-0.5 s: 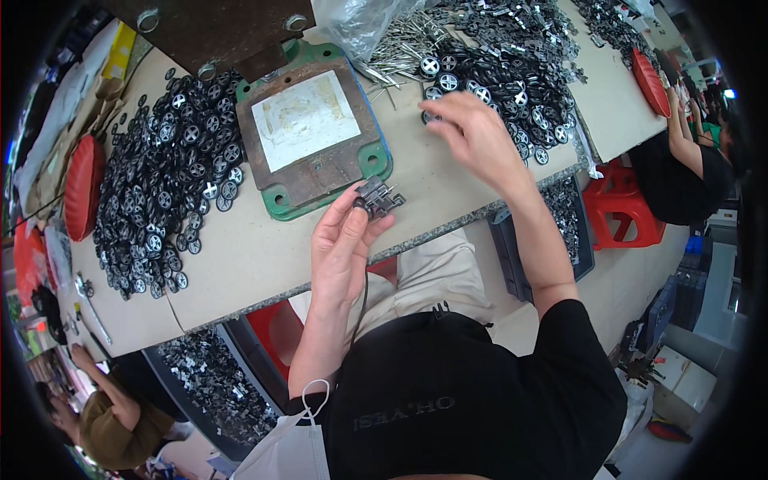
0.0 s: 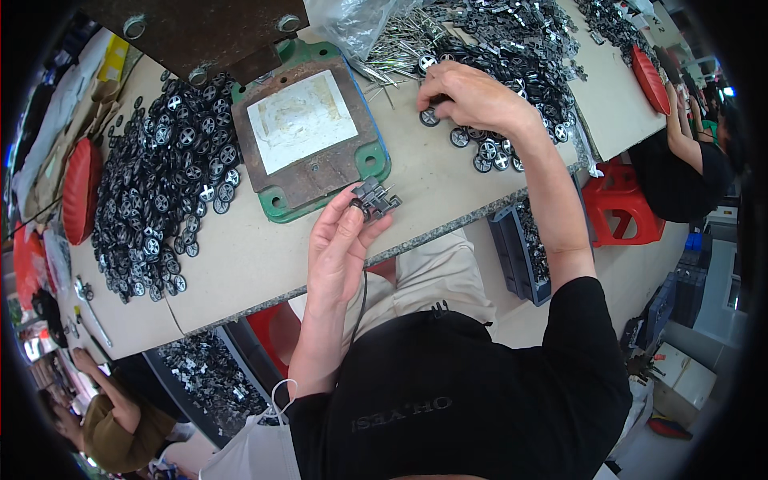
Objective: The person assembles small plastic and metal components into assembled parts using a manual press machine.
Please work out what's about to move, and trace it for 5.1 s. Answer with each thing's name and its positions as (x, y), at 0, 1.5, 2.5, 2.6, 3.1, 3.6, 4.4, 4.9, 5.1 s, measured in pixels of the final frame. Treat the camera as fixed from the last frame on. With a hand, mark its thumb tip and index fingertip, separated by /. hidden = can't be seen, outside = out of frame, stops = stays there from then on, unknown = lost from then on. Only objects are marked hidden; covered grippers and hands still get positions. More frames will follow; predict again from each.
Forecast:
small grey gearbox with axle: (374, 199) (384, 199) (393, 204) (399, 223) (288, 108) (292, 103) (295, 108) stops
black and silver toy wheel: (430, 116) (406, 180) (421, 191) (417, 214) (283, 97) (288, 93) (292, 99) stops
left hand: (353, 211)/(359, 184) (378, 215)/(371, 183) (382, 223)/(375, 190) (397, 236)/(387, 193) (287, 113)/(281, 96) (290, 112)/(281, 97) stops
right hand: (443, 112)/(428, 98) (412, 187)/(400, 181) (413, 204)/(409, 194) (422, 215)/(412, 201) (415, 200)/(405, 171) (450, 126)/(440, 99) unknown

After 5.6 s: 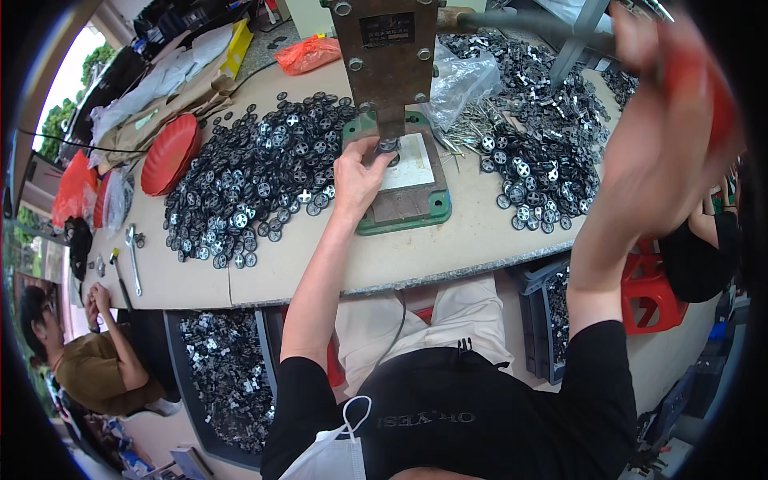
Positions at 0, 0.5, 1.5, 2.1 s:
small grey gearbox with axle: (389, 152) (401, 211) hidden hidden
black and silver toy wheel: (388, 145) (389, 198) hidden hidden
left hand: (385, 157)/(375, 145) (395, 216)/(394, 194) (295, 317)/(292, 312) (358, 303)/(353, 296)

